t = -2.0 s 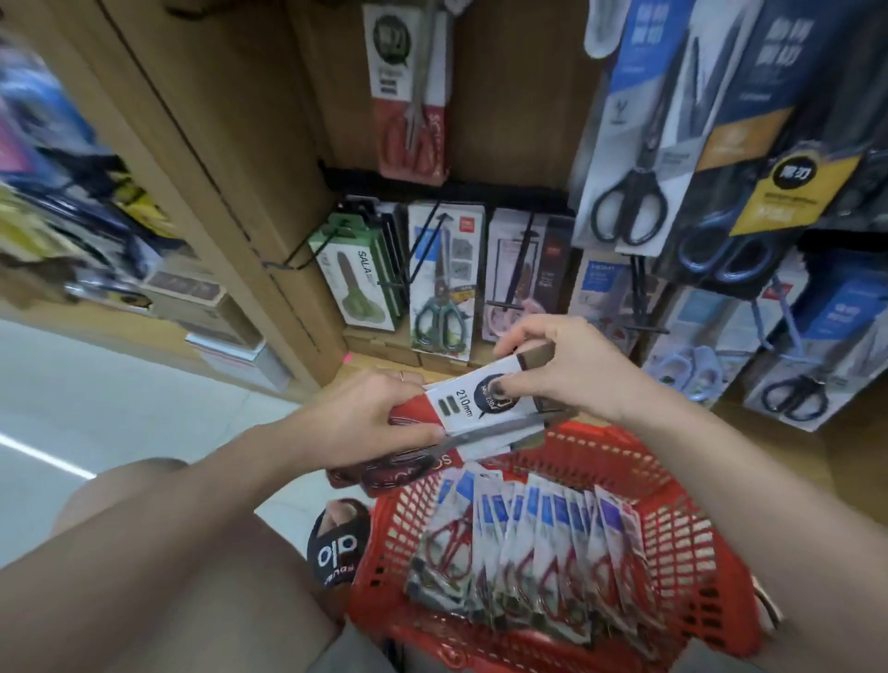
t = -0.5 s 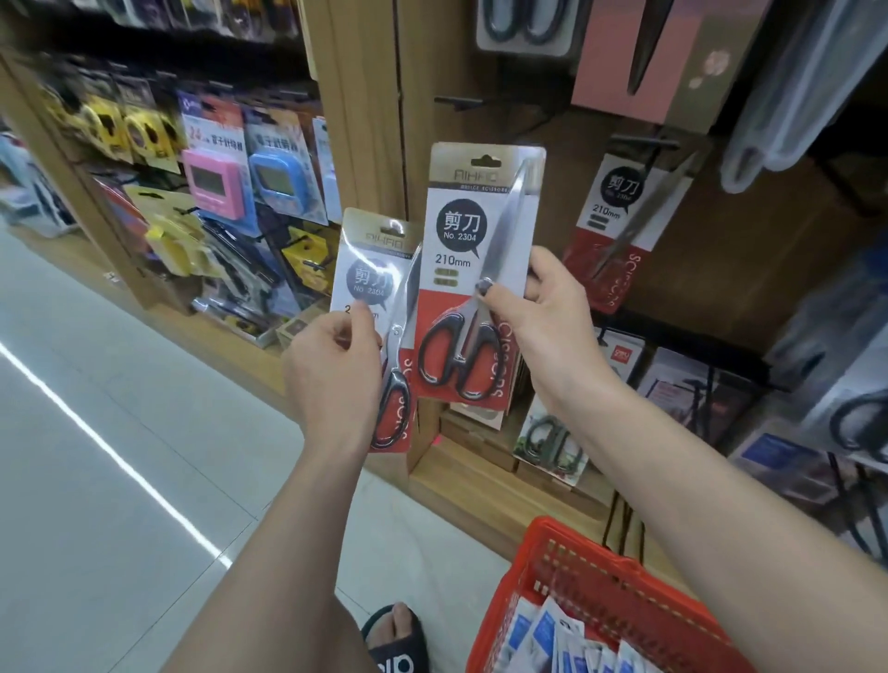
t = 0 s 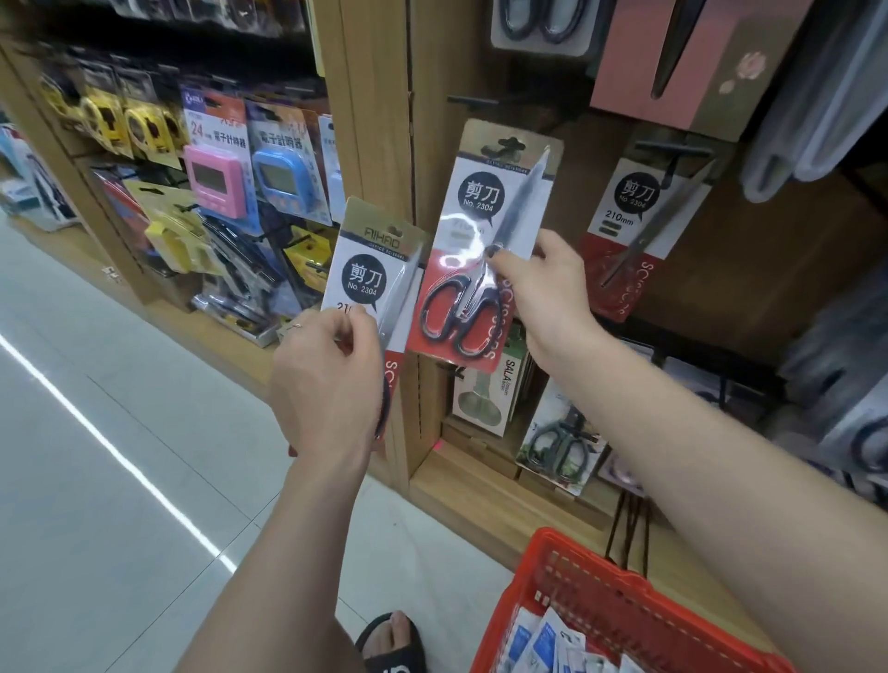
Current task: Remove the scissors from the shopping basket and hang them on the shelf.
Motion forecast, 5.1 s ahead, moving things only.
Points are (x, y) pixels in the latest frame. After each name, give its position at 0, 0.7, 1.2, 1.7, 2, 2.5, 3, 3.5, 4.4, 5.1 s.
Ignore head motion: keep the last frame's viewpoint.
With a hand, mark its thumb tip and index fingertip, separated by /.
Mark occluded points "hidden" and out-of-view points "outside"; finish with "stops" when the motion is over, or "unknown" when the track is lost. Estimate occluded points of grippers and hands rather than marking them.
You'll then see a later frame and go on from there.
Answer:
black-handled scissors in red and white pack: (483, 250) (542, 198) (550, 176) (550, 176) (550, 176) (550, 176) (550, 176) (550, 176) hidden hidden
black-handled scissors in red and white pack: (375, 303) (446, 307) (465, 292) (481, 259) (487, 252) (484, 247) (486, 266) (496, 260) (535, 205) (503, 215)
left hand: (344, 308)/(356, 363) (426, 296)/(429, 344) (441, 273)/(442, 307) (406, 251)/(355, 213) (427, 255)/(357, 218) (430, 249)/(356, 219) (430, 236)/(364, 215) (428, 238)/(362, 216) (449, 281)/(371, 231) outside
right hand: (490, 252)/(497, 242) (524, 222)/(550, 237) (474, 297)/(470, 272) (485, 268)/(480, 244) (486, 259)/(484, 238) (482, 258)/(479, 235) (485, 266)/(486, 240) (497, 246)/(497, 228) (538, 232)/(560, 228) outside

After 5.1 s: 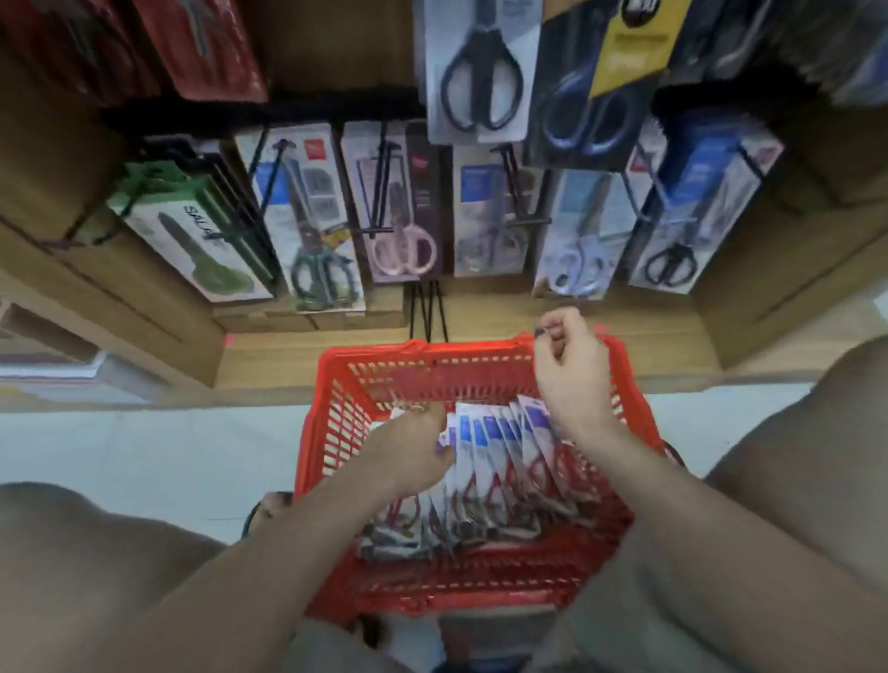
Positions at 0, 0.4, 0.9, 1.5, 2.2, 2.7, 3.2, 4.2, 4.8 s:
red-handled scissors in blue and white pack: (548, 451) (550, 448) (541, 449) (519, 452) (510, 443) (467, 423) (338, 308) outside outside
red-handled scissors in blue and white pack: hidden hidden hidden hidden (476, 423) (418, 381) (238, 244) (90, 41) (75, 23)
red-handled scissors in blue and white pack: hidden hidden hidden hidden (526, 513) (488, 518) (418, 455) (283, 193) (267, 147)
red-handled scissors in blue and white pack: hidden hidden hidden hidden hidden (384, 392) (221, 263) (10, 59) (2, 41)
left hand: (449, 445)/(437, 427) (518, 463)/(488, 452) (512, 470)/(503, 475) (498, 462)/(468, 458) (490, 465)/(470, 465) (429, 400)/(440, 431) (289, 258)/(330, 284) (76, 35)/(130, 55) (81, 32)/(129, 55)
right hand: (545, 336)/(539, 330) (543, 462)/(549, 460) (532, 457)/(534, 461) (517, 472)/(534, 471) (505, 474)/(502, 454) (477, 465)/(450, 433) (396, 375)/(365, 329) (311, 56)/(284, 15) outside

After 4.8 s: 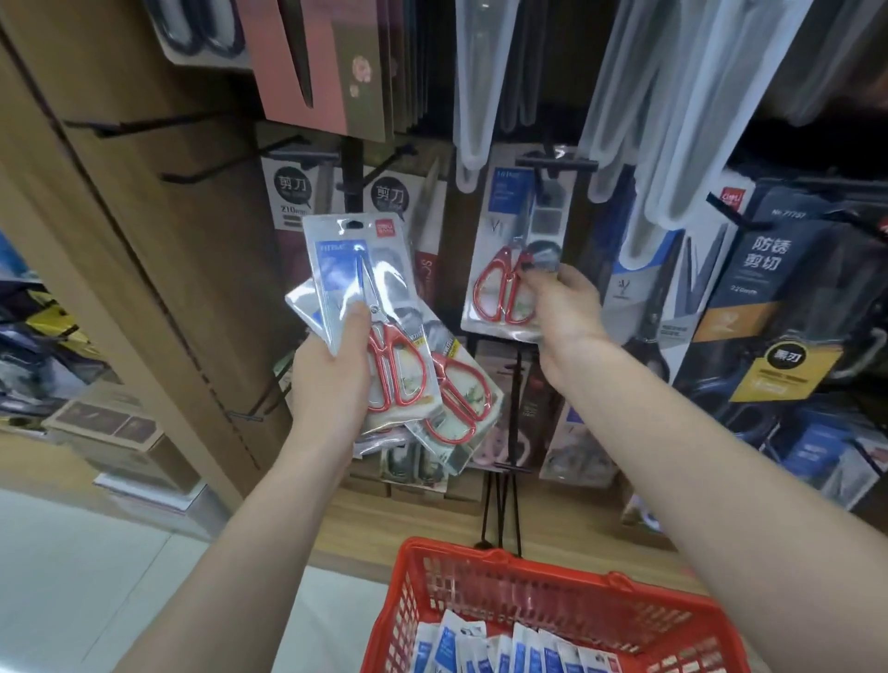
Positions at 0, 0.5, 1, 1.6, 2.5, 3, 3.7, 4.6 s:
red-handled scissors in blue and white pack: (516, 247) (519, 239) (529, 227) (529, 227) hidden hidden hidden hidden
red-handled scissors in blue and white pack: (375, 319) (417, 326) (432, 336) (498, 353) (523, 281) (522, 244) (526, 238) hidden
red-handled scissors in blue and white pack: (454, 393) (492, 405) (491, 448) (426, 413) (398, 400) (416, 405) (458, 409) (526, 314)
red-handled scissors in blue and white pack: (307, 304) (351, 307) (368, 317) (389, 267) (361, 262) (380, 260) (390, 278) (389, 335)
left hand: (357, 303)/(378, 317) (401, 309)/(415, 312) (413, 315)/(425, 320) (377, 308)/(396, 323) (346, 299)/(365, 323) (372, 297)/(383, 309) (374, 298)/(398, 317) (361, 300)/(376, 317)
right hand: (520, 275)/(514, 274) (506, 283)/(520, 312) (459, 366)/(482, 377) (528, 388)/(529, 387) (534, 344)/(537, 335) (510, 287)/(526, 297) (477, 430)/(482, 416) (532, 348)/(538, 340)

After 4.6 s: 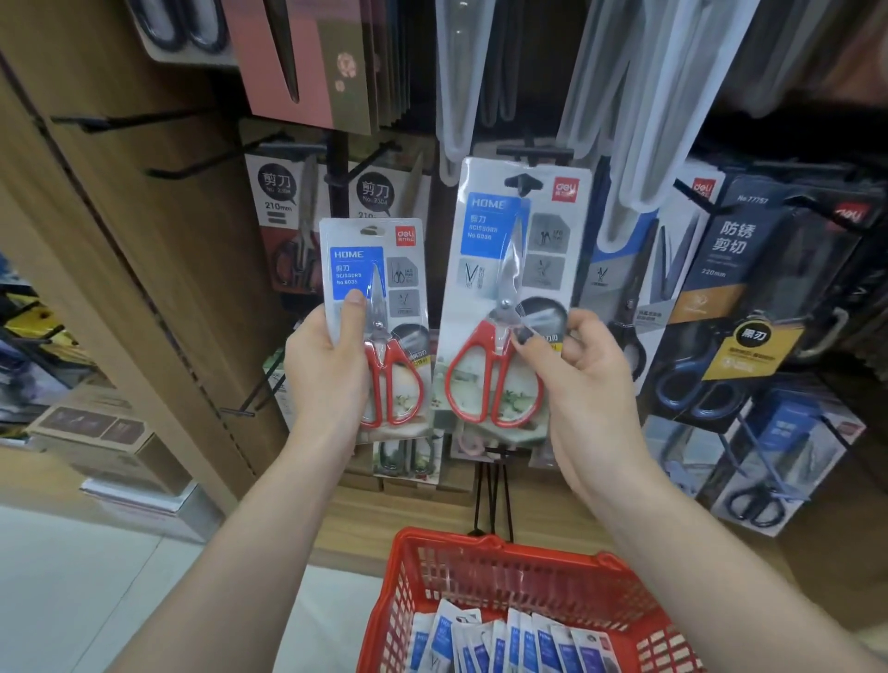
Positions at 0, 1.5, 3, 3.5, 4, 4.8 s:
red-handled scissors in blue and white pack: (511, 298) (509, 198) hidden hidden hidden hidden
red-handled scissors in blue and white pack: (379, 326) (459, 335) (505, 263) (504, 240) (504, 231) (495, 265)
left hand: (350, 291)/(365, 309) (415, 299)/(424, 336) unknown
right hand: (517, 332)/(522, 325) (470, 370)/(462, 343) (520, 293)/(518, 278) (520, 260)/(514, 268) (505, 286)/(528, 290) outside

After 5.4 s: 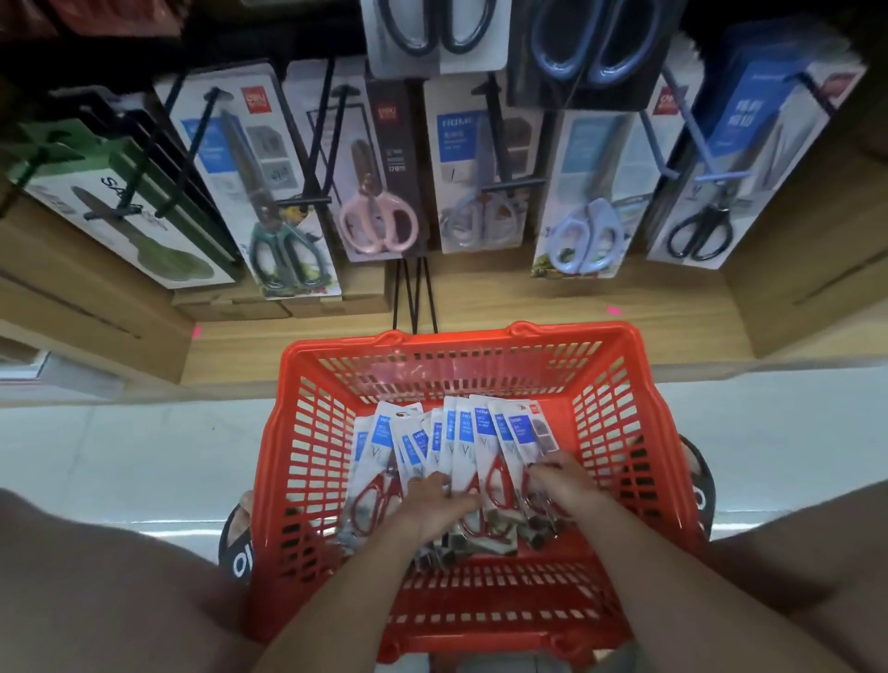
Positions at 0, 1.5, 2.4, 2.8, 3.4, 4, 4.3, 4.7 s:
red-handled scissors in blue and white pack: hidden (458, 471) (238, 356) hidden outside outside outside outside
red-handled scissors in blue and white pack: hidden hidden (88, 556) (59, 301) (105, 229) (145, 204) (149, 200) (156, 218)
left hand: (485, 492)/(449, 472) (416, 445)/(425, 449) outside/(79, 334) outside outside outside/(45, 27) outside/(41, 11) outside/(57, 29)
right hand: (528, 475)/(531, 474) (443, 487)/(452, 462) (333, 363)/(311, 311) outside outside outside outside (154, 2)/(178, 12)

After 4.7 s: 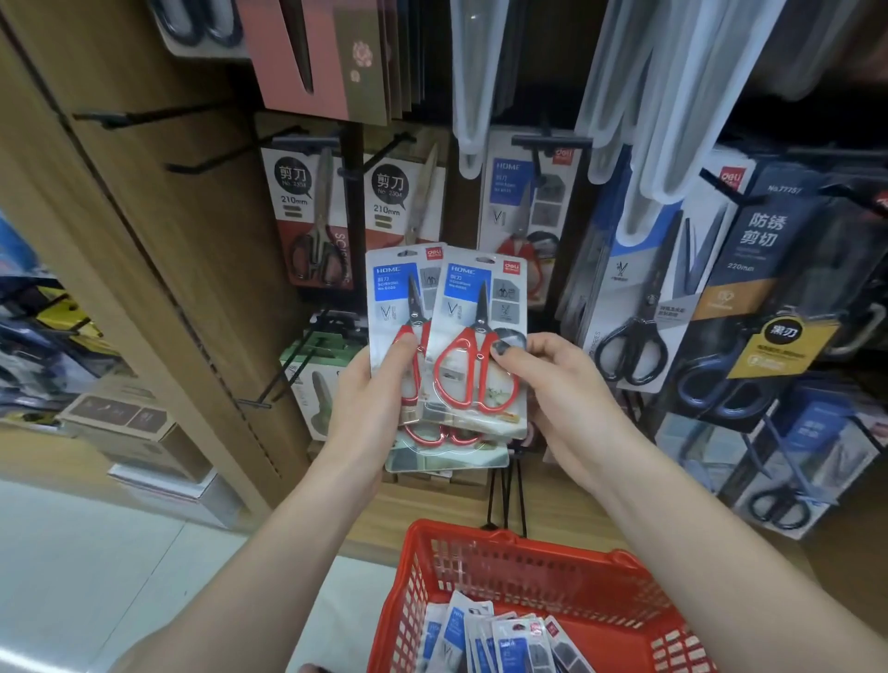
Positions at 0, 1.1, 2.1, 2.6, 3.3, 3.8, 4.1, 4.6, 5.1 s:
red-handled scissors in blue and white pack: (479, 344) (523, 247) (525, 215) (525, 215) hidden hidden hidden hidden hidden
red-handled scissors in blue and white pack: (401, 319) (406, 339) (427, 345) (508, 368) (525, 277) (524, 234) (525, 225) stops
red-handled scissors in blue and white pack: (441, 447) (446, 427) (440, 442) (414, 365) (417, 367) (421, 368) (433, 364) (457, 380) (511, 372)
red-handled scissors in blue and white pack: hidden hidden hidden (358, 312) (351, 311) (358, 309) (373, 301) (405, 310) (410, 360)
left hand: (410, 331)/(422, 337) (399, 334)/(404, 336) (409, 338)/(415, 350) (396, 340)/(394, 365) (389, 343)/(389, 366) (394, 341)/(394, 355) (409, 342)/(405, 365) (421, 333)/(400, 384) (395, 336)/(374, 378)
right hand: (496, 350)/(499, 351) (529, 263)/(541, 271) (452, 354)/(465, 360) (541, 406)/(537, 395) (550, 326)/(553, 315) (532, 275)/(543, 279) (485, 318)/(490, 347) (470, 376)/(471, 367) (516, 397)/(528, 375)

